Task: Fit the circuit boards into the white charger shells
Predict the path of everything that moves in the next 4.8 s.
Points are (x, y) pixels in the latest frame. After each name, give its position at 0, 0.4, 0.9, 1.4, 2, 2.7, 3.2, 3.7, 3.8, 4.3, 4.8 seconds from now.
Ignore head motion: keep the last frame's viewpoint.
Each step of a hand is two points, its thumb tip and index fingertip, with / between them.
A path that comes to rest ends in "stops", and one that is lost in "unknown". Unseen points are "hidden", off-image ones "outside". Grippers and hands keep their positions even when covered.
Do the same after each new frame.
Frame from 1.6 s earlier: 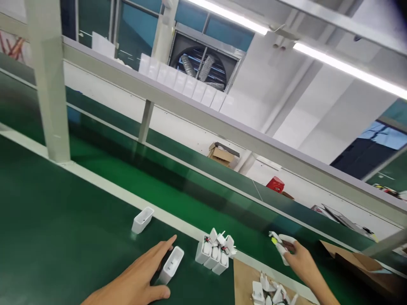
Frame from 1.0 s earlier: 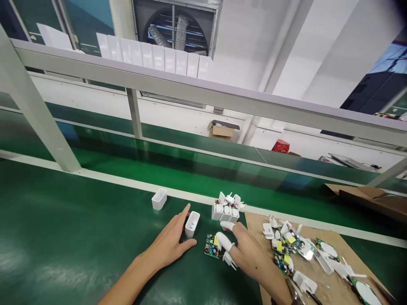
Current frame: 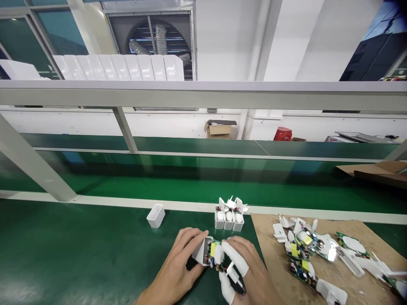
white charger shell: (203, 252) (204, 254) (205, 253) (212, 258) (210, 257) (212, 258) (212, 255) (216, 262) (214, 262) (209, 255) (210, 218)
circuit board with white plug cap: (216, 254) (215, 253) (216, 253) (217, 257) (208, 246) (210, 249) (211, 249) (214, 245) (215, 245) (218, 241) (211, 212)
left hand: (200, 256)/(210, 235) (198, 256)/(212, 237) (200, 258)/(212, 236) (208, 269)/(214, 239) (207, 266)/(188, 220) (202, 252)/(207, 230) (199, 244)/(209, 237) (221, 282)/(207, 235) (222, 281)/(207, 235) (214, 272)/(207, 229) (210, 223)/(202, 201)
right hand: (234, 271)/(223, 245) (233, 271)/(222, 242) (234, 271)/(222, 242) (227, 269)/(225, 242) (224, 266)/(211, 254) (224, 269)/(214, 258) (224, 267)/(213, 247) (225, 253)/(214, 255) (224, 255)/(213, 258) (217, 262)/(214, 243) (220, 279)/(207, 263)

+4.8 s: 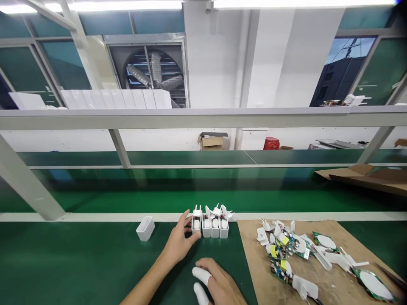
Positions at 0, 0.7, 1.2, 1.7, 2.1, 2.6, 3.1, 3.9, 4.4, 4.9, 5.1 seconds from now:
white charger shell: (196, 226) (199, 228) (197, 221) (201, 192) (201, 187) (142, 191) stops
circuit board with white plug cap: (197, 220) (200, 220) (197, 212) (201, 186) (201, 181) (143, 183) stops
white charger shell: (146, 228) (146, 228) (146, 228) (146, 228) (146, 228) (156, 227) (196, 251) (195, 252) (196, 253) (193, 250) (197, 254)
circuit board with white plug cap: hidden hidden hidden hidden hidden hidden (262, 238) (220, 257) (219, 248) (216, 240) (213, 245)
row of white chargers with loose plug caps: (216, 224) (216, 224) (211, 222) (210, 191) (210, 186) (154, 188) stops
left hand: (197, 231)/(191, 211) (176, 228)/(171, 210) (216, 228)/(188, 205) (210, 194)/(187, 179) (208, 187)/(184, 176) (164, 226)/(164, 213) (198, 264)/(202, 232) (193, 268)/(194, 230) (193, 264)/(194, 230) (195, 259)/(191, 227) (192, 264)/(193, 229)
right hand: (203, 284)/(192, 269) (216, 263)/(207, 253) (229, 249)/(224, 233) (221, 265)/(215, 237) (217, 251)/(212, 234) (221, 269)/(213, 242) (262, 244)/(256, 238) (231, 268)/(214, 241) (228, 265)/(222, 235) (224, 252)/(220, 229) (225, 255)/(217, 234)

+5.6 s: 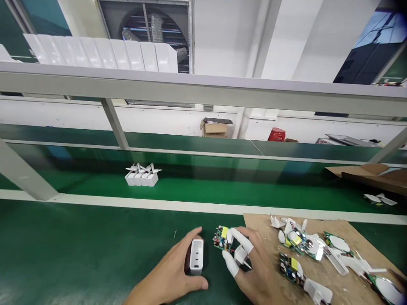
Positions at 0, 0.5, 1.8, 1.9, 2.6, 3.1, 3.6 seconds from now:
white charger shell: (196, 256) (200, 251) (203, 256) (209, 257) (211, 251) (212, 249) (217, 253)
circuit board with white plug cap: (223, 238) (212, 253) (212, 255) (210, 256) (211, 243) (207, 242) hidden
left hand: (203, 284)/(200, 228) (199, 258)/(205, 227) (202, 264)/(212, 239) (204, 269)/(214, 238) (207, 258)/(196, 220) (206, 252)/(202, 247) (213, 263)/(205, 230)
right hand: (236, 250)/(233, 231) (233, 270)/(220, 247) (223, 270)/(217, 245) (217, 282)/(219, 245) (227, 263)/(211, 251) (223, 260)/(210, 249) (226, 245)/(212, 246)

